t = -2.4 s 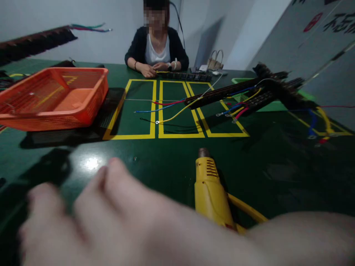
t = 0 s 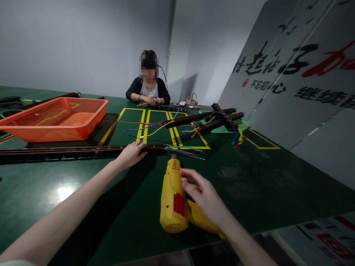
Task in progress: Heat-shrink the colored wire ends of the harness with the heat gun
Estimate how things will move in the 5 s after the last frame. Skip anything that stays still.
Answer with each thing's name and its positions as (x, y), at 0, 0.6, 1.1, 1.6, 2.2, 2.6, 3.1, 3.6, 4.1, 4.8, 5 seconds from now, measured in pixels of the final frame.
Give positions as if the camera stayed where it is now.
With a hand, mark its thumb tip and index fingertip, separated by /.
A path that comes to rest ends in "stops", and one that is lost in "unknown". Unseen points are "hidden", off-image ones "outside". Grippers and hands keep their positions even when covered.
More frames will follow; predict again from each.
long black harness strip with colored wires: (78, 153) (102, 154) (103, 154) (103, 155) (103, 154) (102, 154) (99, 154) (96, 154) (101, 154) stops
yellow heat gun: (175, 199) (188, 203) (174, 205) (171, 205) (210, 215) (195, 207) (175, 202) stops
left hand: (148, 151)/(147, 147) (164, 154)/(164, 150) (166, 153)/(167, 152) (165, 154)/(166, 154) (165, 152)/(163, 152) (163, 152)/(164, 150) (166, 155)/(167, 148) (165, 155)/(167, 143) (156, 155)/(156, 146) (159, 148)/(151, 149) (157, 150)/(152, 148)
right hand: (181, 178)/(179, 169) (204, 203)/(202, 206) (194, 204)/(191, 208) (191, 203)/(188, 209) (233, 219)/(224, 213) (216, 210)/(210, 210) (194, 203)/(190, 207) stops

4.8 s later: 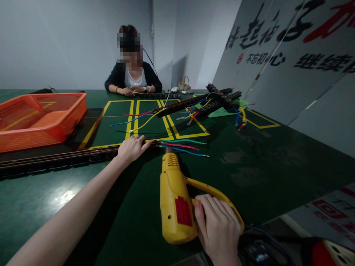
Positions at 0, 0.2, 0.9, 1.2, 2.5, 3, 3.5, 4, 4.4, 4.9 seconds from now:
yellow heat gun: (177, 200) (177, 201) (177, 200) (177, 200) (178, 200) (211, 201) (188, 196) (165, 196) (169, 195) (201, 199)
left hand: (152, 142)/(144, 143) (150, 144)/(145, 142) (149, 147)/(149, 141) (150, 147)/(151, 140) (161, 147)/(162, 145) (162, 146)/(162, 145) (161, 144)/(161, 144) (160, 146)/(160, 144) (161, 147)/(163, 144) (163, 148)/(162, 144)
right hand: (199, 202)/(194, 203) (199, 203)/(194, 203) (198, 202)/(194, 201) (197, 200)/(193, 202) (172, 259)/(182, 179) (203, 241)/(220, 185) (177, 233)/(199, 180) (150, 247)/(171, 177) (156, 248)/(175, 175) (195, 234)/(210, 178)

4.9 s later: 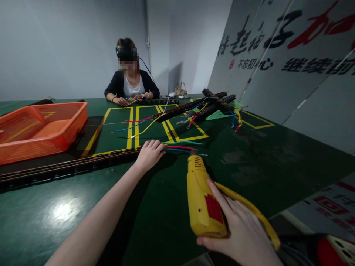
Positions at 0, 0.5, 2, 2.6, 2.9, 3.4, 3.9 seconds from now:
yellow heat gun: (205, 199) (201, 196) (198, 196) (218, 192) stops
left hand: (165, 151)/(163, 148) (168, 149)/(165, 149) (161, 148)/(162, 146) (141, 152)/(140, 147) (141, 150)/(141, 146) (137, 154)/(137, 147) (131, 155)/(130, 155)
right hand: (202, 234)/(212, 177) (190, 223)/(211, 178) (193, 234)/(206, 176) (212, 213)/(229, 175) stops

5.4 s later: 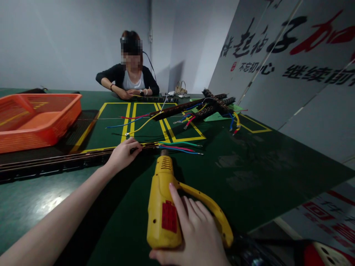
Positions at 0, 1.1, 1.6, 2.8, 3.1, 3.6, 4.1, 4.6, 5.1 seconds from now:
yellow heat gun: (165, 205) (188, 203) (205, 202) (166, 203) (179, 203) (205, 203) (191, 202) (159, 204) (163, 206)
left hand: (141, 149)/(142, 150) (158, 148)/(158, 147) (161, 150)/(161, 149) (159, 149)/(158, 148) (159, 149)/(158, 147) (159, 148)/(158, 146) (159, 147)/(158, 145) (159, 149)/(158, 148) (158, 150)/(157, 149)
right hand: (152, 259)/(173, 183) (178, 246)/(195, 184) (190, 231)/(218, 187) (151, 257)/(173, 182) (168, 252)/(186, 183) (193, 233)/(216, 185) (176, 232)/(204, 185) (139, 258)/(168, 183) outside/(170, 184)

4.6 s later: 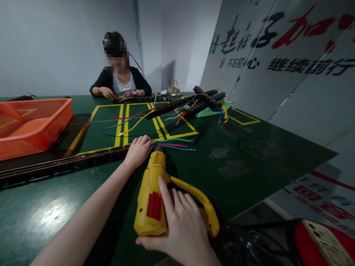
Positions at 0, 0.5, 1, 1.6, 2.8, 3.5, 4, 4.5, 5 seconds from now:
long black harness strip with colored wires: (68, 163) (68, 165) (65, 165) (63, 166) (67, 164) (68, 166) (80, 162) stops
yellow heat gun: (153, 197) (158, 198) (194, 195) (177, 193) (173, 198) (191, 196) (155, 197) (156, 197) (165, 199)
left hand: (152, 146)/(152, 145) (152, 148)/(151, 147) (151, 148)/(152, 146) (149, 147)/(152, 146) (150, 147)/(151, 147) (150, 147)/(153, 147) (154, 142)/(155, 144) (157, 143)/(160, 145) (158, 147)/(160, 146)
right hand: (137, 247)/(162, 176) (147, 257)/(163, 177) (190, 233)/(199, 175) (170, 229)/(186, 174) (168, 249)/(178, 178) (182, 225)/(202, 178) (143, 250)/(162, 177) (142, 245)/(161, 177) (155, 257)/(169, 178)

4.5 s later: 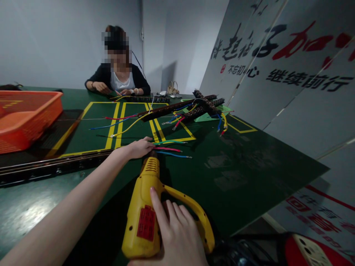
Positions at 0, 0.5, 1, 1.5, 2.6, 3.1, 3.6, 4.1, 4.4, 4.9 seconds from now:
long black harness strip with colored wires: (64, 165) (65, 165) (60, 165) (58, 164) (58, 164) (56, 166) (57, 164) stops
yellow heat gun: (145, 211) (154, 216) (161, 207) (156, 204) (156, 209) (143, 205) (161, 202) (182, 199) (170, 204) (150, 205)
left hand: (151, 147)/(154, 149) (153, 151)/(155, 151) (153, 152)/(156, 153) (149, 148)/(150, 145) (140, 159)/(148, 155) (137, 155)/(143, 150) (141, 156)/(144, 154) (139, 158)/(144, 152) stops
right hand: outside/(153, 188) outside/(161, 191) outside/(168, 186) (141, 262)/(164, 184) outside/(160, 187) (127, 263)/(150, 183) (150, 260)/(168, 182) (172, 242)/(189, 181) (157, 254)/(177, 184) outside/(158, 183)

